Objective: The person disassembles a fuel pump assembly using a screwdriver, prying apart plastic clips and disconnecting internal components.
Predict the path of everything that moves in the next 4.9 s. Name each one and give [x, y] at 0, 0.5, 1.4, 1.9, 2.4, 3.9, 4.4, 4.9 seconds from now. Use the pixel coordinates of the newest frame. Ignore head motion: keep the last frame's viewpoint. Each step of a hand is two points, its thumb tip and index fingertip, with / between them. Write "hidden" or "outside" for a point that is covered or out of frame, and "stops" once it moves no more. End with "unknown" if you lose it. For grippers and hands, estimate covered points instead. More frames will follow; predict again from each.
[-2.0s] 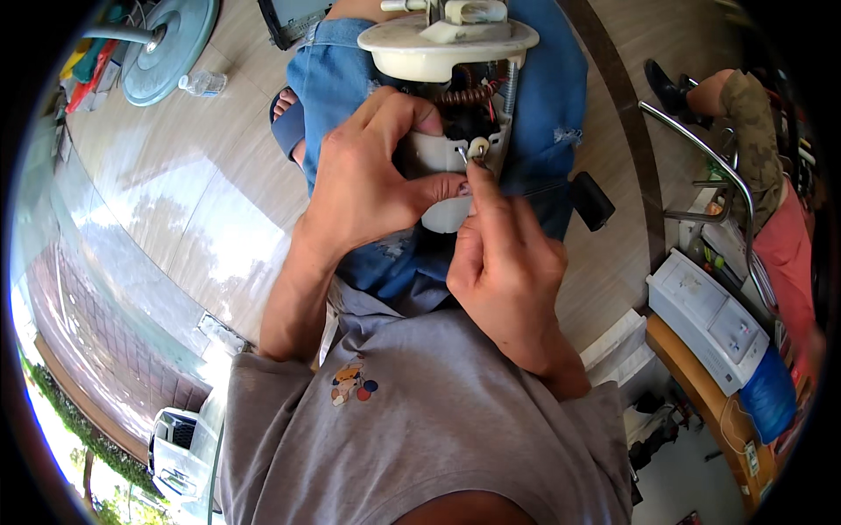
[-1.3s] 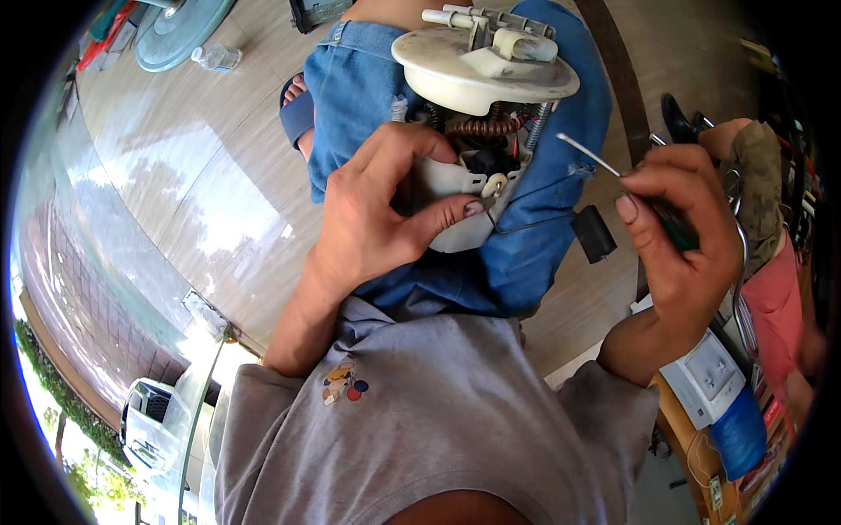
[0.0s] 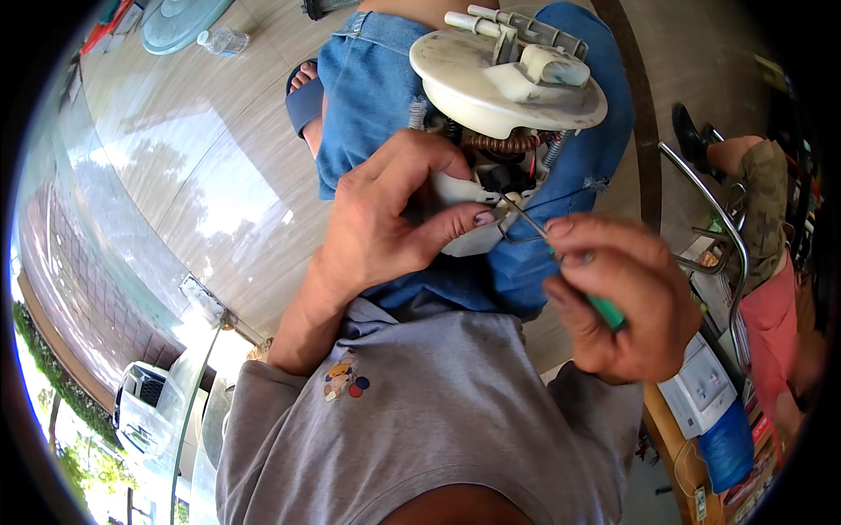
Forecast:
green-handled screwdriver: [561, 260] [533, 277] [534, 273] [533, 273] [528, 268] [582, 167] [587, 185] [574, 172]
left hand: [481, 217]/[457, 175] [487, 216]/[463, 175] [489, 210]/[465, 171] [480, 208]/[463, 175] [473, 202]/[460, 171] [477, 234]/[460, 182] [485, 235]/[459, 188] unknown
right hand: [535, 279]/[573, 257] [508, 290]/[526, 276] [508, 272]/[529, 263] [509, 278]/[532, 268] [501, 266]/[525, 259] [584, 172]/[583, 111] [569, 192]/[597, 122] [553, 165]/[587, 82]

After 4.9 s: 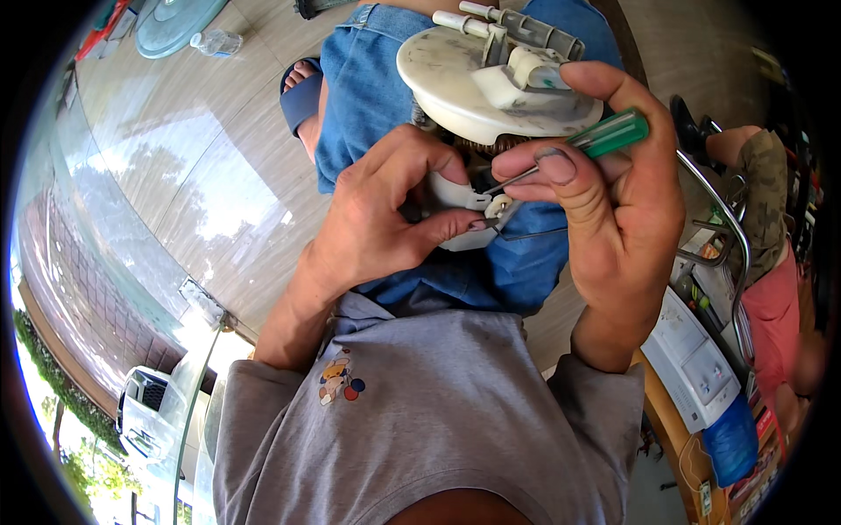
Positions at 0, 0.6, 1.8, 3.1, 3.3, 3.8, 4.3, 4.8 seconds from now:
green-handled screwdriver: [565, 155] [557, 156] [559, 225] [574, 180] [573, 177] [558, 162] [548, 148] [552, 173]
right hand: [541, 148]/[575, 64] [530, 140]/[576, 67] [530, 210]/[592, 177] [573, 171]/[607, 112] [575, 167]/[601, 106] [572, 170]/[590, 91] [539, 130]/[573, 73] [530, 162]/[580, 119]

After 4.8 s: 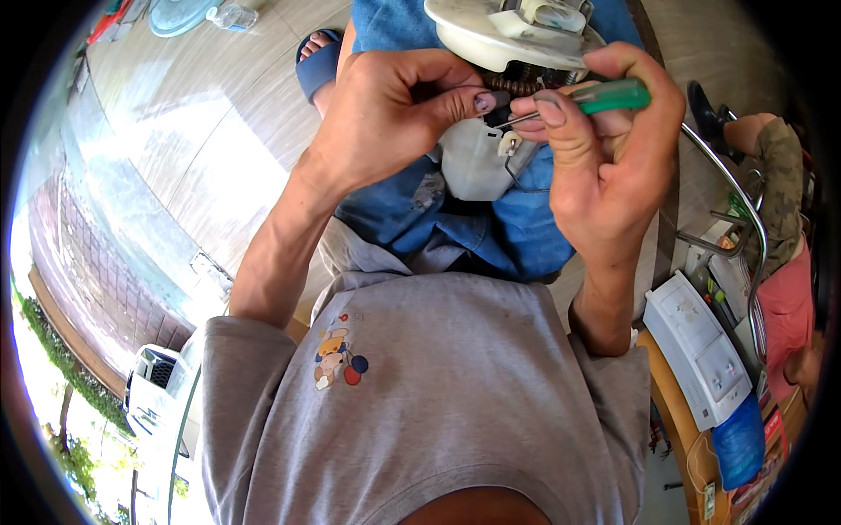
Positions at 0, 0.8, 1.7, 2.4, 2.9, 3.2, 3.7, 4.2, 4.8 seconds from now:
green-handled screwdriver: [570, 105] [559, 181] [622, 94] [628, 101] [628, 110] [616, 101] [594, 89] [607, 133] [602, 167]
left hand: [487, 104]/[480, 96] [482, 105]/[475, 97] [479, 114]/[474, 106] [484, 116]/[477, 106] [482, 120]/[478, 104] [489, 121]/[481, 106] [487, 125]/[483, 107] [481, 118]/[475, 109] [484, 116]/[480, 106]
right hand: [547, 93]/[594, 54] [509, 165]/[557, 155] [624, 82]/[649, 42] [623, 85]/[648, 41] [620, 105]/[652, 48] [603, 92]/[635, 44] [580, 81]/[611, 50] [587, 118]/[632, 85] [566, 152]/[614, 134]

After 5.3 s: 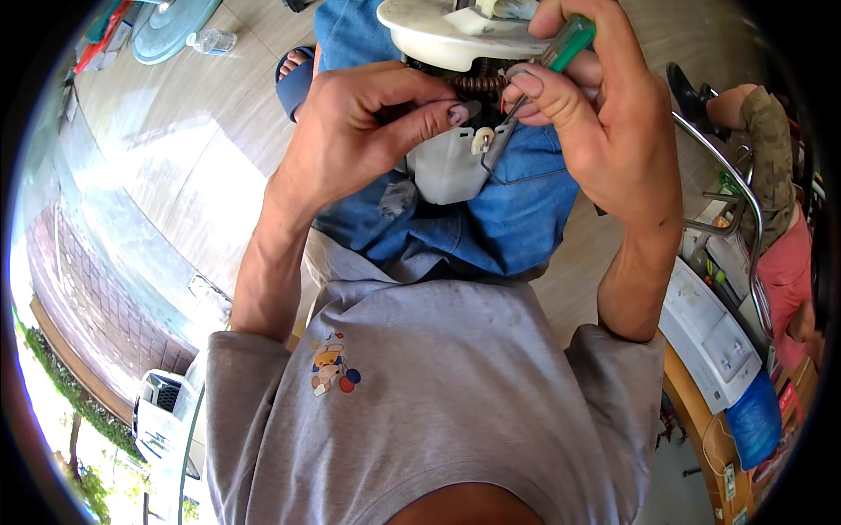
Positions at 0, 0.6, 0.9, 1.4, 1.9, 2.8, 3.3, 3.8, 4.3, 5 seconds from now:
green-handled screwdriver: [544, 68] [548, 102] [549, 118] [563, 152] [575, 143] [554, 71] [545, 67] [569, 106] [580, 139] [600, 121]
left hand: [458, 120]/[454, 103] [454, 118]/[453, 103] [449, 117]/[445, 103] [450, 111]/[446, 101] [464, 170]/[449, 109] [466, 153]/[428, 140] [462, 156]/[435, 134] [470, 141]/[432, 140] [463, 147]/[434, 131] [479, 158]/[433, 117]
right hand: [526, 64]/[555, 27] [526, 93]/[553, 51] [522, 107]/[558, 70] [511, 142]/[554, 128] [531, 136]/[586, 112] [534, 71]/[558, 18] [519, 69]/[539, 19] [553, 100]/[590, 64] [538, 134]/[589, 118] [606, 116]/[638, 87]

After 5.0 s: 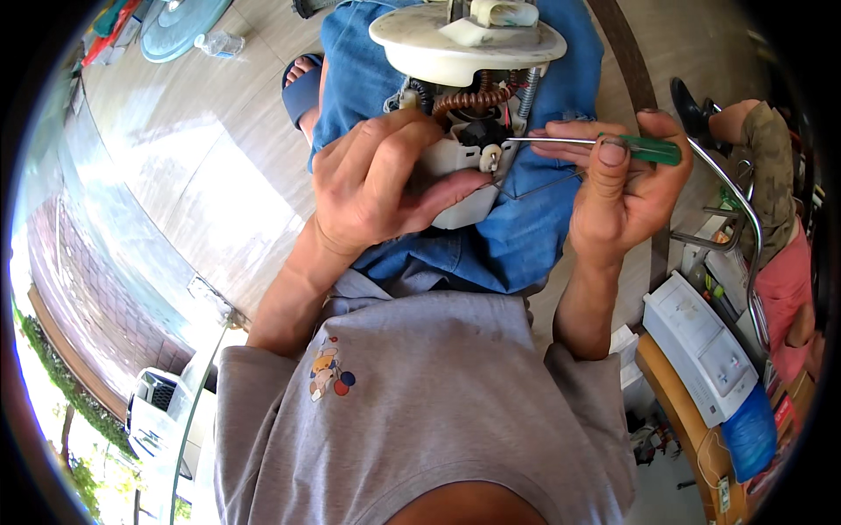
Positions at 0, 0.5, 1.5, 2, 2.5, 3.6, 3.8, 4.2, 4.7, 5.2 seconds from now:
white plastic fuel pump assembly: [467, 100] [473, 103] [470, 107] [469, 105] [474, 106] [474, 112] [470, 110] [477, 110] [488, 117] [487, 107]
green-handled screwdriver: [602, 143] [571, 117] [557, 128] [568, 173] [580, 158] [517, 158] [474, 143] [518, 105] [539, 119] [542, 100]
left hand: [481, 176]/[437, 135] [479, 182]/[441, 123] [482, 177]/[448, 134] [486, 172]/[448, 132] [488, 178]/[454, 135] [492, 182]/[461, 137] [490, 180]/[457, 137] [494, 181]/[464, 137] [498, 188]/[471, 141] [497, 181]/[471, 136]
right hand: [608, 139]/[641, 109] [580, 105]/[601, 49] [529, 131]/[573, 85] [539, 171]/[587, 153] [584, 151]/[627, 121] [462, 143]/[498, 98] [436, 140]/[457, 100] [471, 100]/[506, 49] [502, 102]/[540, 61] [512, 72]/[551, 35]

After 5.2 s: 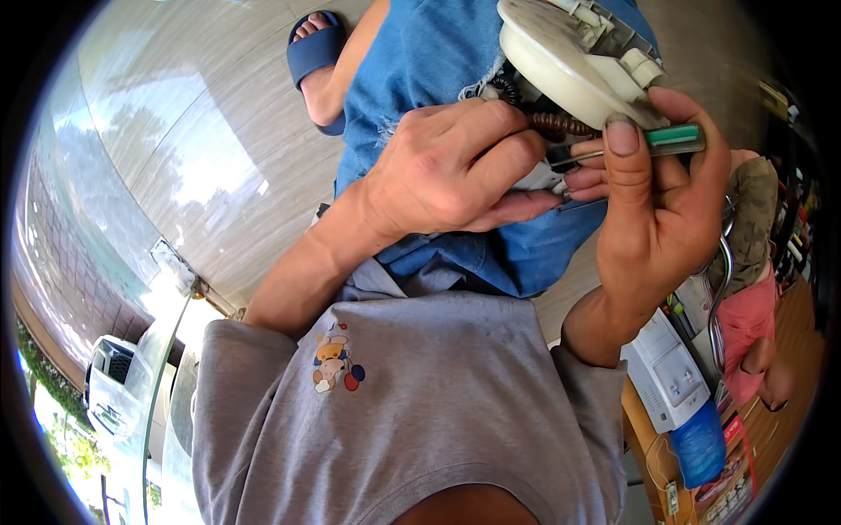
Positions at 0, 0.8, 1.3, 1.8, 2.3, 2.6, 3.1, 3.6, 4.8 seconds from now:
white plastic fuel pump assembly: [551, 121] [548, 124] [563, 78] [531, 115] [510, 120] [494, 118] [460, 142] [472, 140] [469, 142]
green-handled screwdriver: [631, 146] [633, 172] [515, 141] [478, 182] [669, 190] [655, 173] [717, 240] [617, 214] [613, 199]
left hand: [539, 193]/[532, 146] [540, 191]/[535, 144] [515, 181]/[508, 147] [492, 175]/[507, 140] [497, 186]/[488, 143] [486, 203]/[460, 143] [449, 220]/[438, 148] [441, 219]/[428, 159] [435, 223]/[424, 148]
right hand: [621, 115]/[652, 88] [599, 127]/[674, 98] [519, 142]/[530, 115] [482, 172]/[458, 135] [682, 177]/[698, 155] [649, 155]/[672, 130] [725, 243]/[748, 195] [588, 206]/[644, 167] [558, 198]/[623, 158]

